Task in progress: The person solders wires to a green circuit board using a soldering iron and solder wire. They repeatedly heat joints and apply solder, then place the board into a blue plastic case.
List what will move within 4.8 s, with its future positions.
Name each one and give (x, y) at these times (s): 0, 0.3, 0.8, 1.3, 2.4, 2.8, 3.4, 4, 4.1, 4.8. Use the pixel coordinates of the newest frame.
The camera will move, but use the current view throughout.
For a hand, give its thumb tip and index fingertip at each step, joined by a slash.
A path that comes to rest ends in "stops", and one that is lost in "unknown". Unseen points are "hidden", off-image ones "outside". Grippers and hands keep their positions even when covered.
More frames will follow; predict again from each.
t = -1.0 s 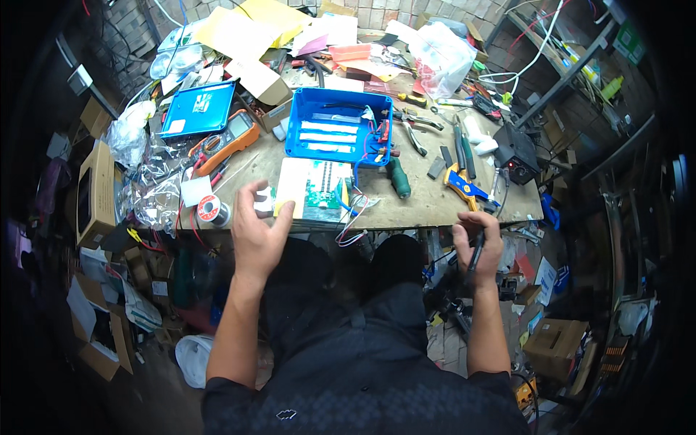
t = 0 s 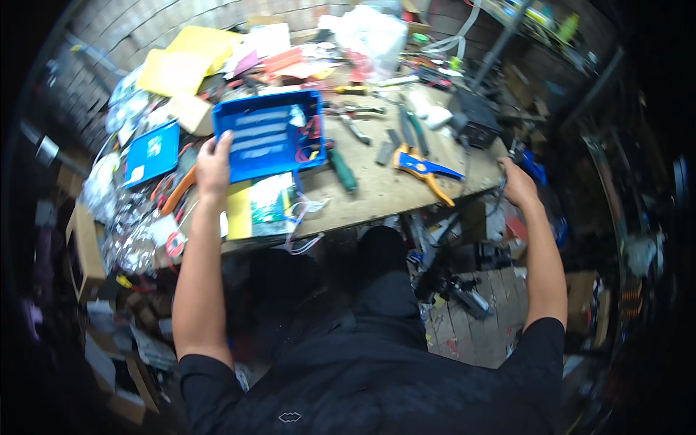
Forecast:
blue plastic case: (270, 134) (245, 140) (242, 141) (245, 138) (246, 134) (227, 144) (214, 176) (234, 165) (229, 151) (239, 149)
green circuit board on yellow battery pack with wires: (262, 207) (262, 207) (262, 207) (262, 207) (273, 202) (270, 203) (284, 206) (299, 203) (293, 208) (293, 208)
black soldering iron: (503, 181) (498, 163) stops
left hand: (224, 134)/(224, 137) (208, 144)/(198, 144) (205, 141)/(194, 141) (209, 143)/(199, 144) (237, 173)/(222, 164) (224, 183)/(199, 172) (231, 220)/(193, 209) (223, 194)/(192, 160) (224, 179)/(192, 147) (229, 169)/(202, 134)
right hand: (506, 178)/(498, 159) (508, 176)/(494, 151) (469, 190)/(463, 180) (283, 255)/(310, 230) (318, 214)/(327, 207) (279, 247)/(282, 250) (312, 228)/(311, 233) (341, 211)/(353, 201) (354, 206)/(366, 190) (290, 136)/(281, 145)

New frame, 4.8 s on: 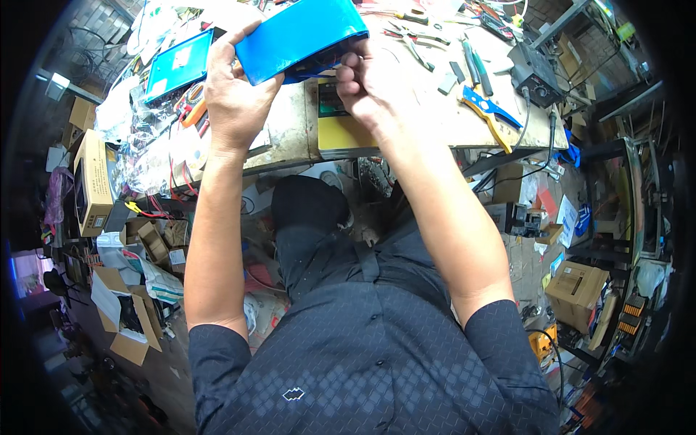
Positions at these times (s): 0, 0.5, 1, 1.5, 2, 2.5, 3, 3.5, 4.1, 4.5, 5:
blue plastic case: (301, 39) (265, 98) (284, 121) (286, 148) (285, 152) (279, 150) (276, 149) (271, 149) (282, 154) (281, 162) (283, 162)
left hand: (279, 67)/(254, 25) (268, 133)/(211, 132) (322, 180)/(258, 127) (303, 99)/(297, 93) (286, 109)/(283, 105) (268, 126)/(265, 100) (261, 125)/(249, 105) (260, 117)/(256, 112) (296, 116)/(298, 110) (291, 115)/(289, 106) (296, 114)/(293, 100)
right hand: (356, 42)/(344, 50) (313, 84)/(317, 75) (328, 122)/(325, 118) (345, 109)/(345, 103) (369, 127)/(366, 116) (395, 160)/(393, 145) (404, 170)/(404, 158) (399, 169)/(399, 158) (384, 160)/(383, 151) stops

